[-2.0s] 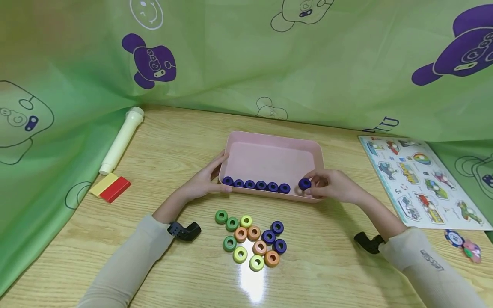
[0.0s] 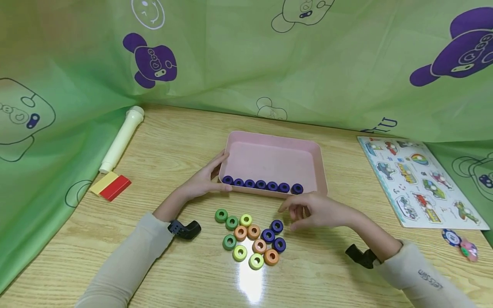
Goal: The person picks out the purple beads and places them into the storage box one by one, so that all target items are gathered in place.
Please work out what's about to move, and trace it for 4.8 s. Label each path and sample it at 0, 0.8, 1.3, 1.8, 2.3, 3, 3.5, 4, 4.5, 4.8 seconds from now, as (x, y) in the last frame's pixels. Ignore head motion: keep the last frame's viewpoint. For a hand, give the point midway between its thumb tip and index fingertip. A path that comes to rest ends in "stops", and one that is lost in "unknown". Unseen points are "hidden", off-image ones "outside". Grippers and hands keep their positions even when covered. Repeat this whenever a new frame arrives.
purple ring bead: (277, 226) (276, 226) (278, 200) (282, 171) (284, 173) (282, 179) stops
right hand: (290, 221) (280, 232) (282, 204) (286, 176) (288, 177) (290, 180) (294, 172) (291, 208) (287, 244) (285, 250)

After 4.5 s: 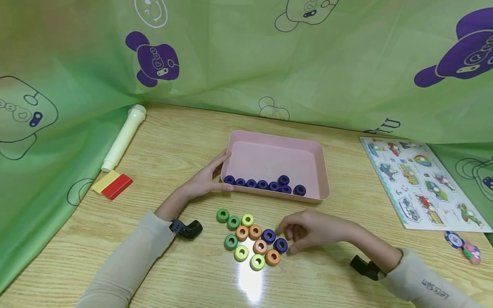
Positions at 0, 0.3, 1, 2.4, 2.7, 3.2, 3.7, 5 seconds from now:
purple ring bead: (280, 245) (281, 245) (278, 211) (255, 171) stops
purple ring bead: (269, 235) (269, 235) (269, 235) (269, 235) (269, 235) (269, 235) (269, 235) (274, 189)
right hand: (289, 244) (287, 251) (281, 215) (260, 173) (261, 172) (273, 193) (277, 233) (278, 194)

